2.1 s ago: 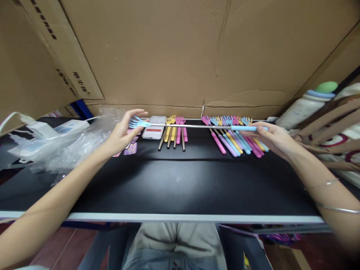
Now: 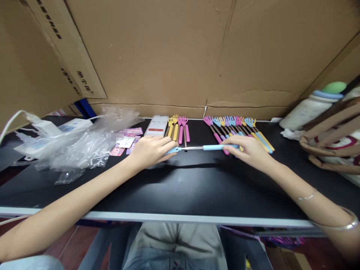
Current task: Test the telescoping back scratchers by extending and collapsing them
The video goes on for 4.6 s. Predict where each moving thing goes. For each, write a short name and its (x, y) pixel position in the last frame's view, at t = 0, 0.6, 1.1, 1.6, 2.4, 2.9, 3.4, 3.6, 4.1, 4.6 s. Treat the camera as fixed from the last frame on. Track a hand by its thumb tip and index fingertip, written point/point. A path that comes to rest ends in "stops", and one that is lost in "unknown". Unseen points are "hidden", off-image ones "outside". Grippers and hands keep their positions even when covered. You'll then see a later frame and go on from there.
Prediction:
blue telescoping back scratcher: (197, 148) (194, 152) (200, 133) (202, 124) (203, 125) (200, 146) (198, 151) (201, 138) (200, 121) (202, 123)
left hand: (176, 151)/(172, 146) (181, 151)/(176, 153) (134, 126)/(128, 132) (111, 118)/(109, 125) (124, 122)/(125, 124) (176, 145)/(170, 148) (184, 149)/(179, 148) (158, 136)/(156, 135) (114, 116)/(111, 119) (112, 119)/(109, 120)
right hand: (223, 148)/(222, 151) (199, 153)/(202, 153) (254, 136)/(258, 136) (283, 131)/(286, 128) (273, 130)/(277, 128) (210, 146)/(215, 148) (205, 152)/(203, 148) (230, 142)/(230, 138) (273, 127)/(278, 127) (283, 128)/(285, 125)

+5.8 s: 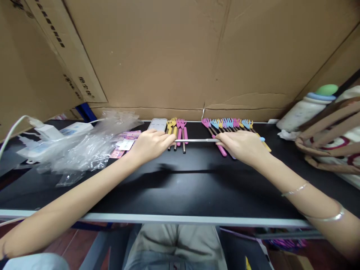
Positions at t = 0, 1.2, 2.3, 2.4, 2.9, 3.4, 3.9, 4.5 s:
blue telescoping back scratcher: (200, 140) (199, 134) (205, 115) (205, 114) (200, 117) (204, 135) (195, 141) (198, 132)
left hand: (173, 138)/(167, 143) (151, 128)/(145, 130) (94, 107)/(102, 113) (98, 110)/(104, 113) (114, 115)/(118, 117) (166, 132)/(163, 137) (183, 136)/(182, 143) (152, 126)/(145, 131)
right hand: (215, 142)/(220, 142) (225, 137)/(232, 135) (300, 114)/(313, 121) (299, 114)/(311, 121) (270, 122)/(276, 121) (218, 136)/(228, 140) (197, 142)/(198, 140) (220, 136)/(226, 136)

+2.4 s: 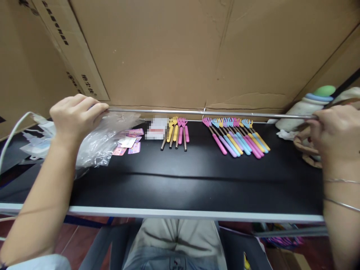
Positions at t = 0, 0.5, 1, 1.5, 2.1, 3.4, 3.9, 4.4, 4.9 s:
blue telescoping back scratcher: (207, 113) (201, 116) (205, 133) (197, 139) (200, 130) (202, 126) stops
left hand: (102, 107)/(107, 110) (118, 112)/(122, 114) (168, 130)/(166, 135) (186, 133)/(184, 140) (155, 123)/(148, 128) (121, 122)/(120, 120) (120, 124)/(120, 122) (119, 123)/(115, 121) (118, 123)/(114, 122)
right hand: (298, 114)/(310, 121) (270, 122)/(275, 121) (219, 135)/(228, 138) (199, 140)/(199, 138) (221, 135)/(227, 134) (272, 132)/(277, 132) (270, 135)/(272, 134) (272, 136)/(276, 135) (272, 136)/(276, 137)

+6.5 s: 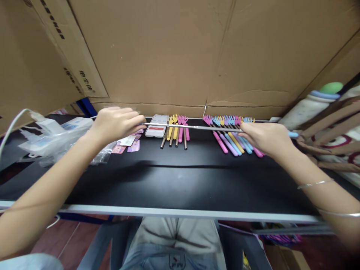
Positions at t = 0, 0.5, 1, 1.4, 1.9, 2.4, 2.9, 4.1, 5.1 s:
blue telescoping back scratcher: (200, 127) (201, 120) (200, 125) (198, 127) (200, 128) (203, 129) stops
left hand: (148, 125)/(137, 123) (122, 113)/(111, 115) (120, 118)/(115, 122) (114, 121)/(110, 122) (115, 125)/(113, 127) (120, 127)/(122, 125) (125, 127)/(123, 125) (129, 130)/(131, 129) (125, 129)/(125, 128)
right hand: (235, 133)/(248, 135) (271, 128)/(281, 132) (271, 134)/(277, 136) (271, 135)/(277, 137) (278, 135)/(280, 133) (274, 133)/(281, 126) (276, 134)/(285, 131) (278, 135)/(278, 135) (277, 137)/(279, 135)

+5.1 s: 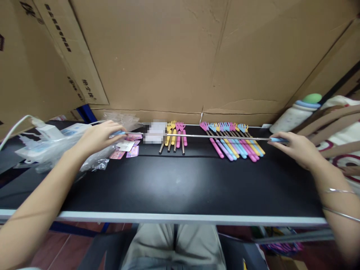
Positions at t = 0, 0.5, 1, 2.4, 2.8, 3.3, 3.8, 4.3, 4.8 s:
left hand: (125, 134)/(124, 133) (121, 131)/(124, 131) (134, 133)/(139, 133) (140, 133)/(145, 131) (167, 139)/(168, 137) (175, 141)/(174, 139) (163, 129)/(164, 128) (154, 118)/(154, 120) (153, 120)/(155, 121)
right hand: (269, 143)/(270, 141) (269, 138)/(267, 136) (254, 140)/(249, 137) (248, 139)/(246, 134) (223, 143)/(220, 138) (213, 142)/(213, 138) (214, 144)/(214, 141) (216, 143)/(218, 142) (217, 144)/(219, 142)

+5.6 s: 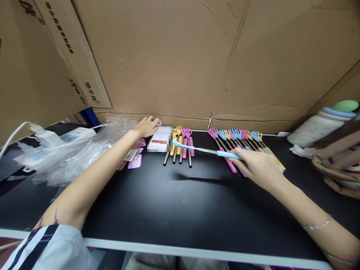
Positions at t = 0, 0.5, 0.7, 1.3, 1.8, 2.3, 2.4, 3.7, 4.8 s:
blue telescoping back scratcher: (209, 151) (211, 149) (211, 150) (211, 150) (206, 154) (206, 160) (206, 160) (205, 132) (208, 129)
left hand: (157, 127)/(160, 126) (155, 124)/(156, 123) (153, 132)/(155, 131) (154, 149)/(158, 146) (164, 143)/(169, 134) (183, 161)/(181, 157) (183, 163)/(182, 158) (140, 128)/(136, 130) (124, 125)/(123, 124)
right hand: (231, 159)/(233, 159) (234, 158)/(234, 155) (234, 158)/(233, 157) (232, 158)/(234, 156) (229, 160)/(229, 157) (227, 160)/(225, 156) (224, 162)/(223, 157) (264, 139)/(266, 136) (285, 135)/(288, 134)

